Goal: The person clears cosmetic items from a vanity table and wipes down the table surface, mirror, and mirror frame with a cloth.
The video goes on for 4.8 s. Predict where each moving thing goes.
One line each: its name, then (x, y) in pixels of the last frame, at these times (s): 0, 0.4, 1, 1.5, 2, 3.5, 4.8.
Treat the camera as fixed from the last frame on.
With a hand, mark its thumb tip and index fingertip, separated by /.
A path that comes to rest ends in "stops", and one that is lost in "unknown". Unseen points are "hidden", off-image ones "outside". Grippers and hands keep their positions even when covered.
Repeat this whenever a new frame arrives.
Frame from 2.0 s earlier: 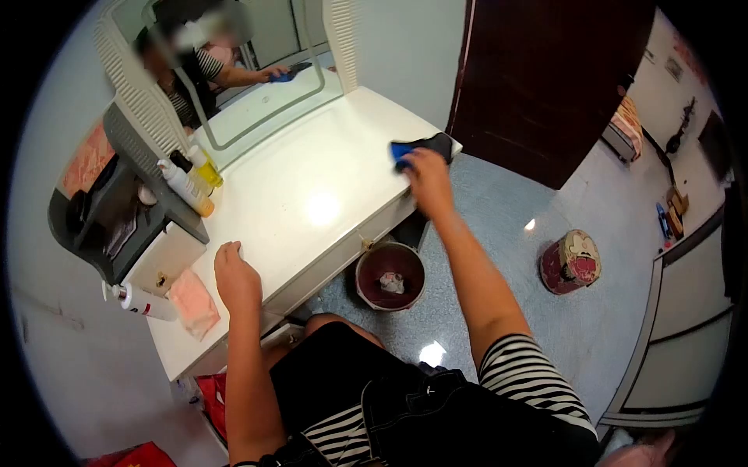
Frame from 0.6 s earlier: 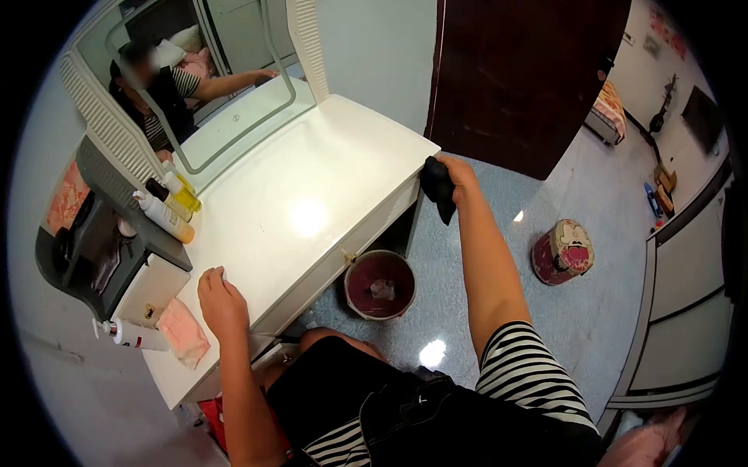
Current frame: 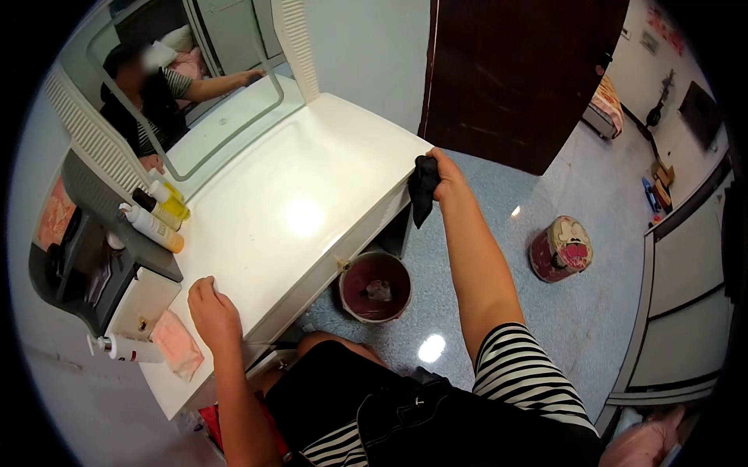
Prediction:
blue and dark gray cloth: (424, 186) (422, 185) (438, 173) (438, 176) (437, 177) (433, 154) (348, 129)
right hand: (426, 149)/(419, 154) (423, 150)/(417, 154) (453, 154)/(449, 157) (428, 144)/(424, 152) (430, 144)/(425, 151) (402, 128)/(403, 135) (337, 125)/(345, 116)

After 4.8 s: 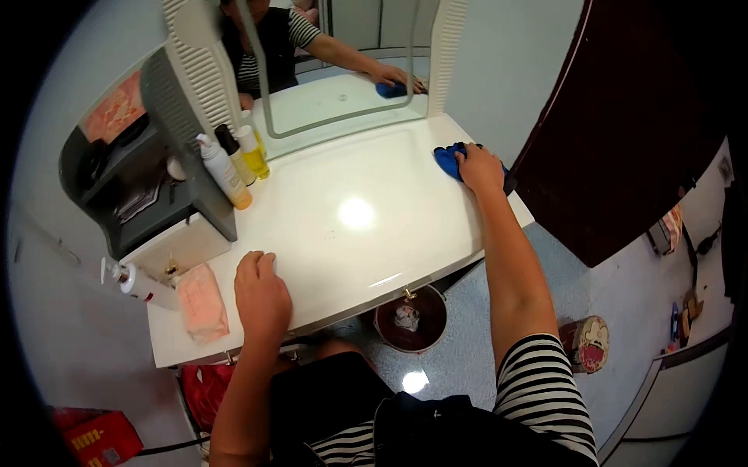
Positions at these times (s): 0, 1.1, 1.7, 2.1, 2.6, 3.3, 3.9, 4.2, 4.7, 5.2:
blue and dark gray cloth: (463, 163) (316, 293) (322, 286) (377, 248) (466, 276) (433, 358) (413, 381) (524, 301) (489, 318) (467, 330)
wide white drawer with gold knob: (403, 292) (403, 292) (403, 292) (403, 292) (403, 292) (413, 327) (429, 345) (433, 346) (432, 339) (429, 336)
left hand: (271, 279)/(269, 257) (238, 279)/(235, 254) (236, 302)/(236, 273) (242, 303)/(242, 275) (246, 300)/(248, 276) (256, 314)/(258, 293) (328, 392)/(316, 384) (330, 392)/(317, 385) (329, 389)/(315, 382) (325, 381)/(316, 371)
right hand: (455, 155)/(464, 149) (287, 307)/(292, 282) (279, 297)/(274, 278) (337, 245)/(332, 228) (483, 249)/(490, 243) (427, 336)/(441, 326) (427, 349)/(422, 341) (536, 274)/(541, 263) (517, 288)/(527, 281) (487, 312)/(497, 304)

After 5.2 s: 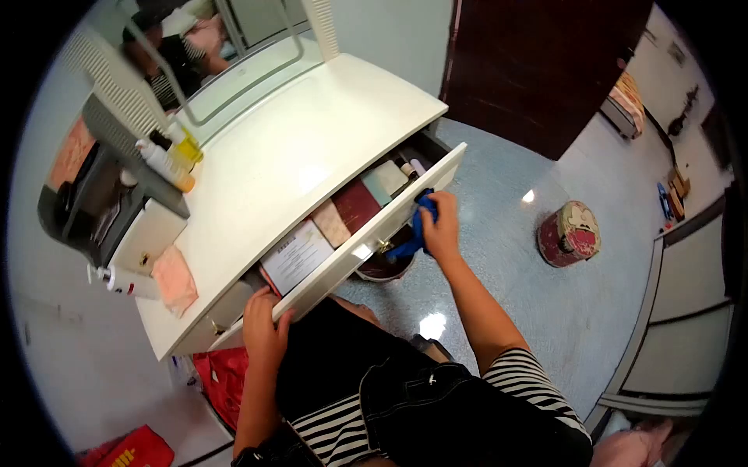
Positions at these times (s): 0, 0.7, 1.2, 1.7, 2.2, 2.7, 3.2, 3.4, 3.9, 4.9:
blue and dark gray cloth: (416, 226) (286, 338) (283, 301) (318, 276) (405, 193) (402, 162) (405, 166) (412, 158) (378, 190) (293, 258)
wide white drawer with gold knob: (374, 238) (367, 237) (352, 236) (347, 211) (340, 207) stops
left hand: (291, 311)/(279, 302) (285, 320)/(263, 311) (280, 311)/(265, 313) (263, 282)/(279, 286) (288, 258)/(292, 227) (290, 229)/(286, 181) (292, 229)/(284, 182) (292, 228)/(284, 180) (293, 228)/(284, 181) (279, 217)/(275, 188)
right hand: (429, 203)/(437, 192) (286, 316)/(267, 304) (284, 313)/(259, 303) (310, 264)/(315, 249) (420, 185)/(416, 177) (394, 173)/(410, 163) (401, 161)/(419, 158) (401, 160)/(420, 156) (373, 194)/(381, 178) (312, 226)/(317, 219)

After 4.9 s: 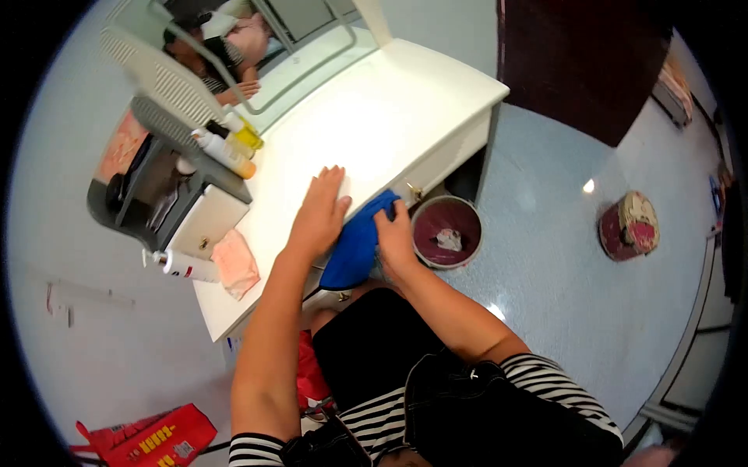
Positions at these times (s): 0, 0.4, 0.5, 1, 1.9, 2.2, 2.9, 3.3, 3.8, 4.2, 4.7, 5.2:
blue and dark gray cloth: (359, 242) (379, 249) (394, 226) (342, 183) (310, 167) (360, 146) (352, 102) (318, 111) (324, 104) (357, 91) (376, 83) (382, 81)
left hand: (345, 199)/(341, 171) (292, 230)/(282, 207) (286, 230)/(278, 207) (276, 231)/(268, 203) (273, 232)/(258, 206) (273, 235)/(258, 210) (273, 235)/(259, 209) (274, 234)/(261, 207) (275, 232)/(257, 205) (278, 233)/(256, 207) (279, 232)/(262, 204) (278, 231)/(262, 205)
right hand: (379, 210)/(383, 202) (380, 225)/(373, 216) (400, 178)/(396, 164) (308, 196)/(302, 177) (281, 176)/(275, 159) (326, 141)/(326, 126) (314, 101)/(312, 99) (285, 118)/(274, 109) (283, 104)/(284, 94) (338, 64)/(346, 61) (356, 52)/(359, 48) (346, 71)/(353, 52)

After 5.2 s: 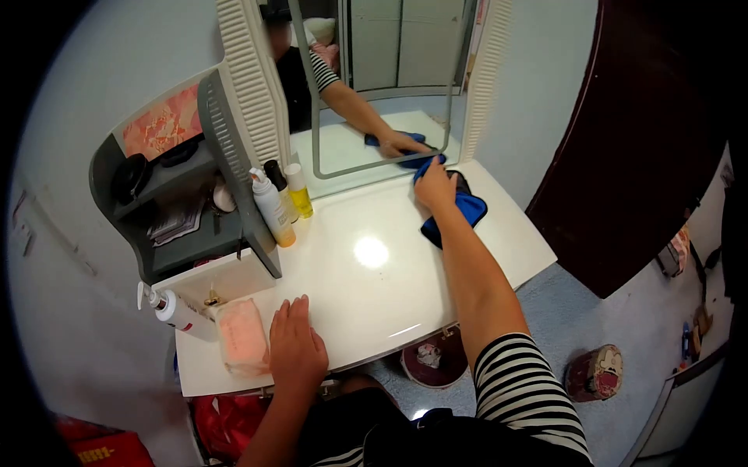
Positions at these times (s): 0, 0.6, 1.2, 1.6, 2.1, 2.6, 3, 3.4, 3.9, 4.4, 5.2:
blue and dark gray cloth: (451, 203) (453, 249) (276, 17) (321, 117) outside outside outside (493, 113) (488, 105) (479, 94) (470, 126)
left hand: (310, 332)/(303, 299) (309, 332)/(302, 307) (320, 339)/(313, 309) (308, 344)/(309, 311) outside outside outside outside outside unknown
right hand: (423, 177)/(438, 159) (413, 254)/(400, 232) (306, 21)/(286, 5) (315, 106)/(302, 100) outside outside outside (488, 76)/(490, 79) (484, 77)/(486, 77) (474, 85)/(491, 80) (471, 110)/(488, 109)

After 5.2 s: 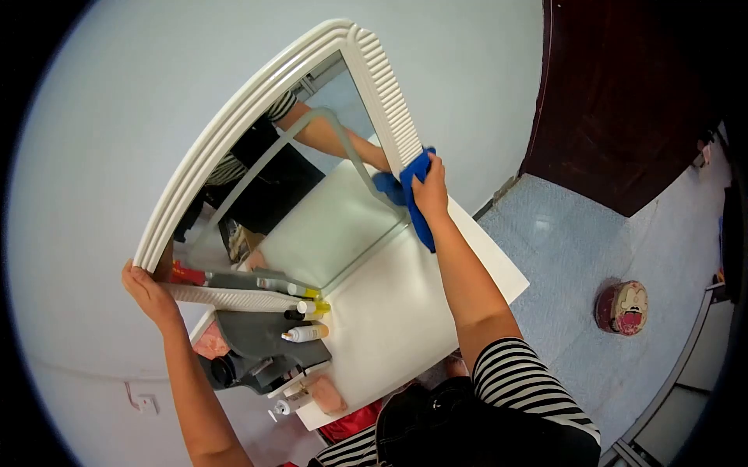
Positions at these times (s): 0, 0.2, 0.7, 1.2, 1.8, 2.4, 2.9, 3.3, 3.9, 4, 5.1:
blue and dark gray cloth: (417, 196) (427, 210) (432, 221) (434, 269) stops
right hand: (413, 176)/(432, 157) (420, 184)/(432, 165) (436, 192)/(441, 185) (423, 220)/(420, 205) (422, 137)/(421, 136) (445, 218)/(440, 222) (428, 141)/(428, 136) (421, 135)/(421, 134) (437, 201)/(438, 207) (454, 277)/(458, 284) (444, 285)/(448, 258)

